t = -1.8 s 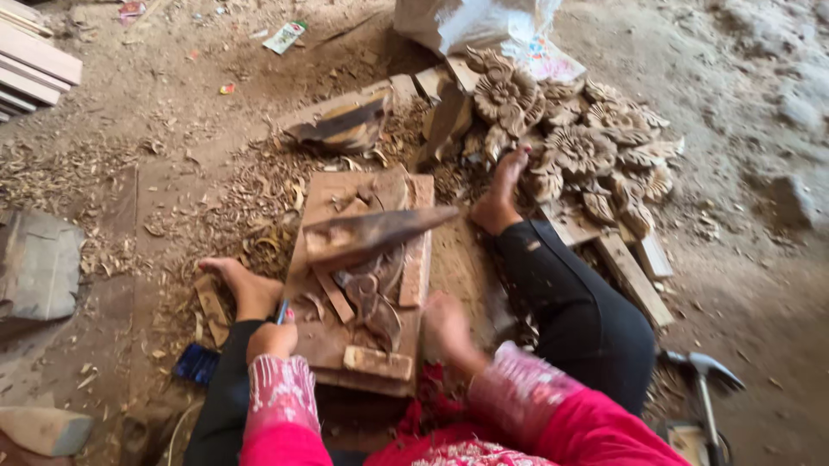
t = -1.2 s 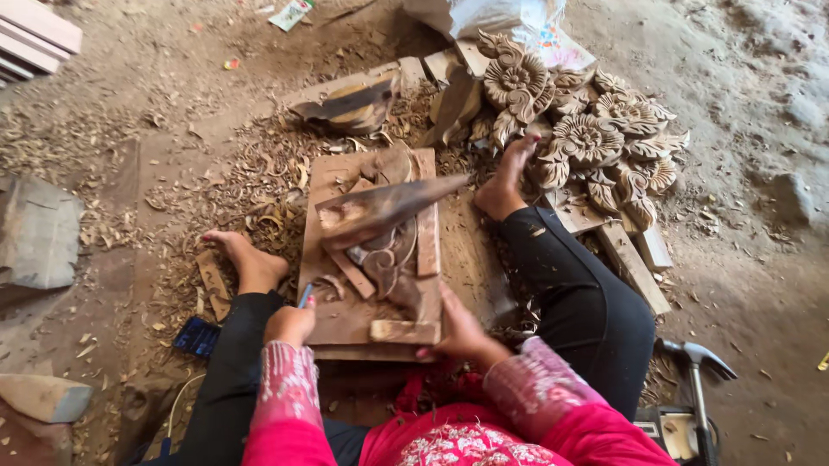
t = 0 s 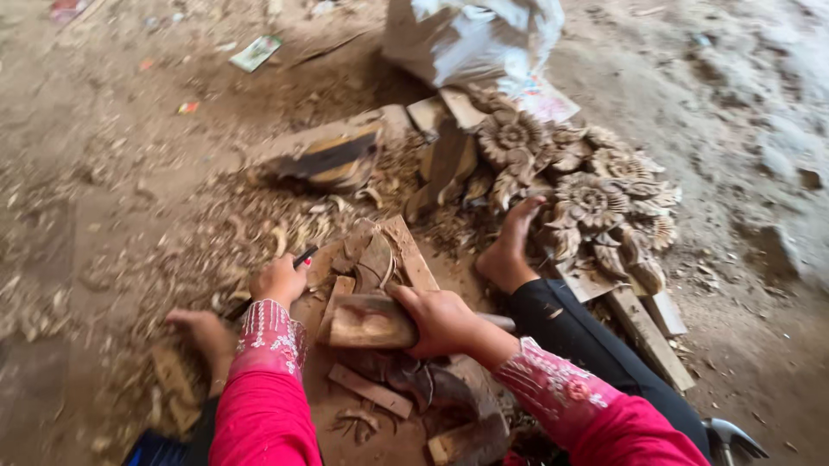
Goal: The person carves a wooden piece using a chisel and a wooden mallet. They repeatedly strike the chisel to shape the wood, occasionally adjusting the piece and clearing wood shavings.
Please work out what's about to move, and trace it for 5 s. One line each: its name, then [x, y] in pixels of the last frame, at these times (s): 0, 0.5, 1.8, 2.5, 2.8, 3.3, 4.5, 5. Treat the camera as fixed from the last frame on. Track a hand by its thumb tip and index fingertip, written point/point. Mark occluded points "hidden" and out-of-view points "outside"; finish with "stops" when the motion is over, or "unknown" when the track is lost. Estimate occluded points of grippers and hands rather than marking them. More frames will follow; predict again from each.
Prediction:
wooden mallet: [386, 322] [576, 297] [609, 369] [574, 415] [573, 414] [682, 426] [571, 380] [688, 373]
metal chisel: [298, 261] [457, 378] [490, 386] [466, 370] [464, 369] [484, 386] [465, 365] [483, 370]
wooden board with carved workpiece: [386, 356] [338, 337] stops
left hand: [307, 265]/[294, 266] [449, 377]/[450, 350] [532, 422]/[520, 408] [518, 400]/[514, 398] [514, 399]/[513, 393] [519, 403]/[508, 401] [520, 383]/[504, 382] [517, 375]/[502, 374]
right hand: [404, 351]/[388, 290] [559, 331]/[578, 283] [585, 409]/[629, 360] [553, 461]/[594, 387] outside/[595, 400] outside/[587, 417] [573, 448]/[615, 372] [605, 425]/[643, 360]

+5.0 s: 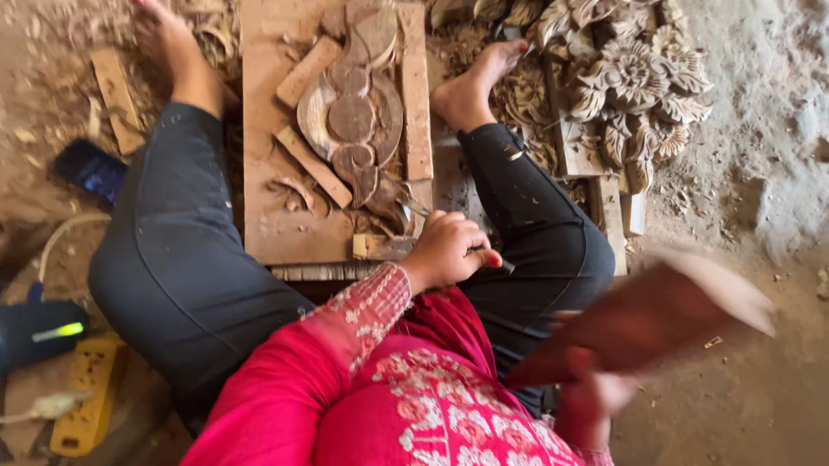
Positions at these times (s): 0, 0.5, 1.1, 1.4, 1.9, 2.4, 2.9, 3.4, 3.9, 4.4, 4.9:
wooden mallet: [648, 324] [531, 269] [679, 298] [627, 251] [627, 245] [573, 225] [584, 219] [553, 234] [553, 231] [578, 151] [520, 40]
metal chisel: [464, 242] [438, 215] [460, 215] [458, 208] [451, 198] [450, 205] [400, 172] [427, 239] [346, 140] [380, 123] [391, 121]
left hand: [498, 261]/[481, 253] [499, 244]/[481, 239] [501, 226]/[482, 223] [501, 213]/[484, 212] [499, 200]/[484, 203] [496, 196]/[478, 199] [494, 215]/[478, 207] [455, 249]/[463, 241] [367, 149]/[356, 143] [387, 143]/[377, 129] [388, 146]/[380, 127]
right hand: [568, 339]/[624, 298] [512, 320]/[589, 277] [605, 309]/[590, 279] [569, 292]/[620, 248] [570, 273]/[605, 233] [556, 260]/[607, 210] [564, 256]/[626, 190] [536, 265]/[593, 209] [534, 265]/[592, 207] [544, 222]/[636, 148] [503, 92]/[556, 16]

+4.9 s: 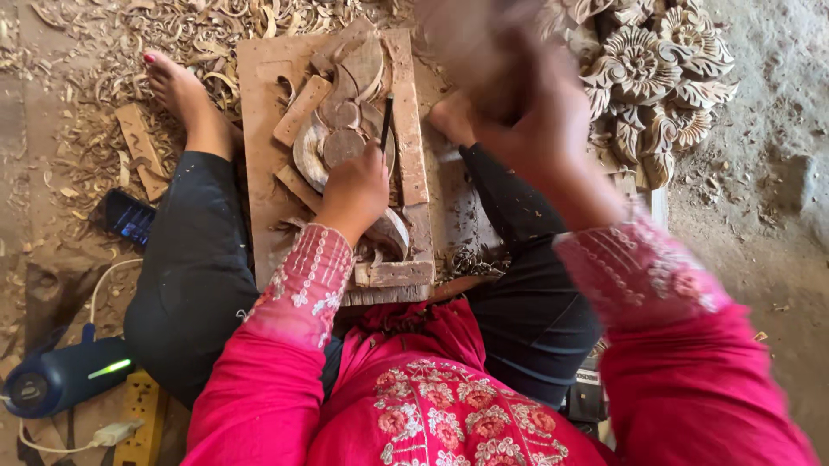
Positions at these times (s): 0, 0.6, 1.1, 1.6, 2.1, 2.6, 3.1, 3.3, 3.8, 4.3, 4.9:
wooden mallet: [482, 54] [633, 268] [615, 291] [524, 315] [613, 351] [534, 291] [620, 304] [660, 295] [540, 293] [669, 300] [589, 289]
metal chisel: [383, 142] [487, 278] [452, 285] [433, 259] [456, 272] [435, 249] [457, 267] [457, 263] [436, 252] [460, 251] [455, 244]
left hand: [384, 167]/[374, 149] [476, 279]/[483, 271] [480, 319]/[463, 311] [488, 293]/[470, 291] [488, 292]/[463, 287] [489, 276]/[468, 271] [485, 290]/[467, 278] [500, 288]/[476, 282] [481, 281]/[457, 270] [501, 264]/[476, 266] [498, 258]/[477, 257]
right hand: [474, 106]/[513, 25] [600, 306]/[684, 268] [578, 329]/[663, 296] [520, 392]/[586, 328] [518, 382]/[537, 327] [515, 360]/[592, 298] [566, 348]/[606, 290] [604, 346]/[666, 292] [521, 336]/[583, 266] [592, 347]/[616, 287] [552, 332]/[599, 268]

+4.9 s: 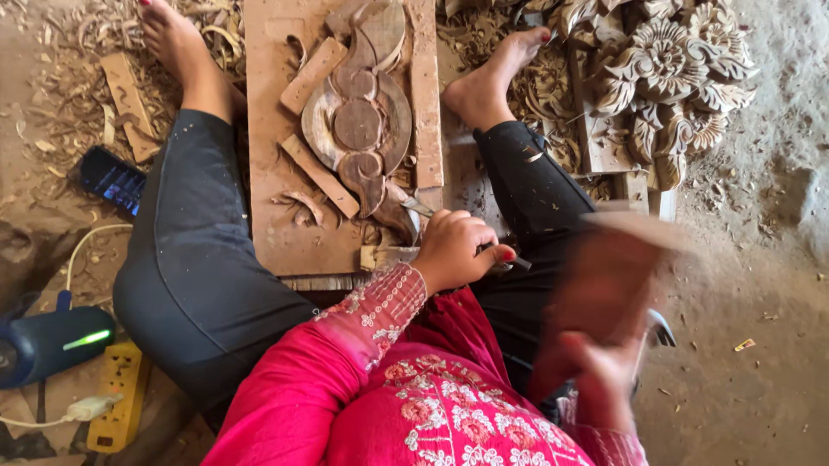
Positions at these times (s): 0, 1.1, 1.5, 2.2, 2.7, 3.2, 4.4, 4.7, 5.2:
wooden mallet: [605, 295] [633, 282] [680, 258] [630, 206] [648, 284] [655, 293] [599, 103] [560, 124] [566, 147]
metal chisel: [469, 236] [463, 219] [459, 207] [433, 191] [479, 218] [407, 161] [457, 171] [463, 176] [405, 170]
left hand: [513, 255]/[489, 251] [506, 229]/[487, 230] [508, 215]/[487, 218] [515, 229]/[497, 229] [466, 233]/[477, 223] [417, 177]/[405, 165] [450, 193]/[447, 183] [451, 204]/[449, 191] [416, 173]/[401, 162]
right hand: [567, 336]/[614, 275] [597, 307]/[609, 258] [622, 283]/[612, 238] [596, 257]/[668, 190] [611, 313]/[696, 283] [613, 315]/[704, 289] [557, 165]/[634, 99] [547, 199]/[601, 128] [545, 211]/[614, 139]

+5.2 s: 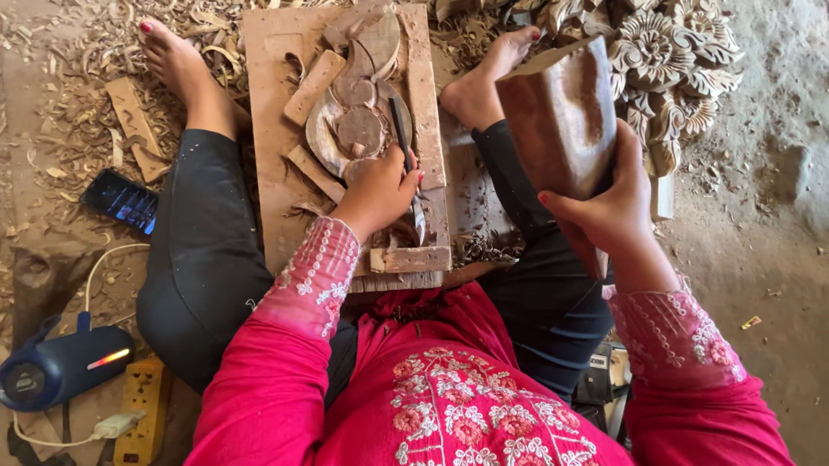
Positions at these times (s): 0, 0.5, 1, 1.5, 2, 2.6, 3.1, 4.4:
wooden mallet: [563, 129] [569, 89] [484, 68] [497, 94] [536, 77] [521, 86] [583, 116] [700, 284]
metal chisel: [408, 166] [422, 159] [426, 169] [434, 172] [415, 146] [444, 171] [432, 208] [472, 226]
left hand: [419, 168]/[404, 158] [429, 168]/[417, 160] [434, 171]/[423, 160] [439, 180]/[428, 169] [428, 166]/[416, 157] [444, 183]/[436, 170] [439, 217]/[434, 209] [506, 232]/[492, 234]
right hand: [548, 194]/[610, 118] [536, 149]/[630, 54] [508, 113]/[536, 35] [520, 148]/[542, 67] [529, 151]/[587, 61] [540, 146]/[579, 62] [563, 186]/[636, 114] [580, 292]/[668, 228]

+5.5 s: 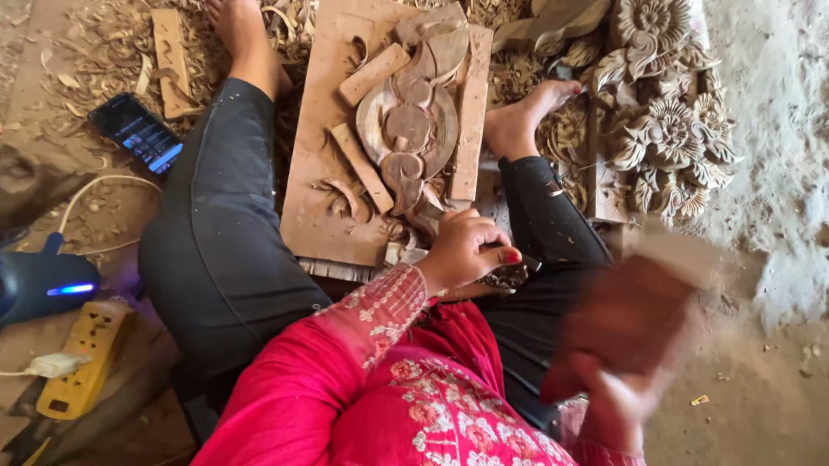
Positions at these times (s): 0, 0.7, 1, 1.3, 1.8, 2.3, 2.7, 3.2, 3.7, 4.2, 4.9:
wooden mallet: [631, 317] [636, 304] [677, 319] [609, 300] [580, 254] [620, 237] [655, 287] [589, 290] [593, 302] [581, 303] [632, 350]
metal chisel: [482, 238] [492, 248] [495, 243] [486, 237] [482, 221] [476, 207] [487, 250] [487, 251] [470, 249] [443, 227] [484, 263]
left hand: [522, 258]/[505, 251] [532, 277]/[511, 266] [527, 262]/[508, 257] [527, 253]/[506, 248] [529, 231]/[505, 229] [537, 220]/[518, 217] [526, 261]/[503, 255] [525, 260]/[504, 251] [507, 266]/[486, 258] [483, 276]/[461, 258] [506, 286]/[486, 274]
right hand: [580, 357]/[650, 312] [592, 340]/[689, 301] [602, 361]/[688, 316] [546, 333]/[638, 294] [577, 315]/[622, 256] [586, 287]/[665, 217] [614, 330]/[706, 280] [559, 350]/[634, 282] [547, 359]/[629, 295] [543, 368]/[625, 306] [558, 365]/[637, 307]

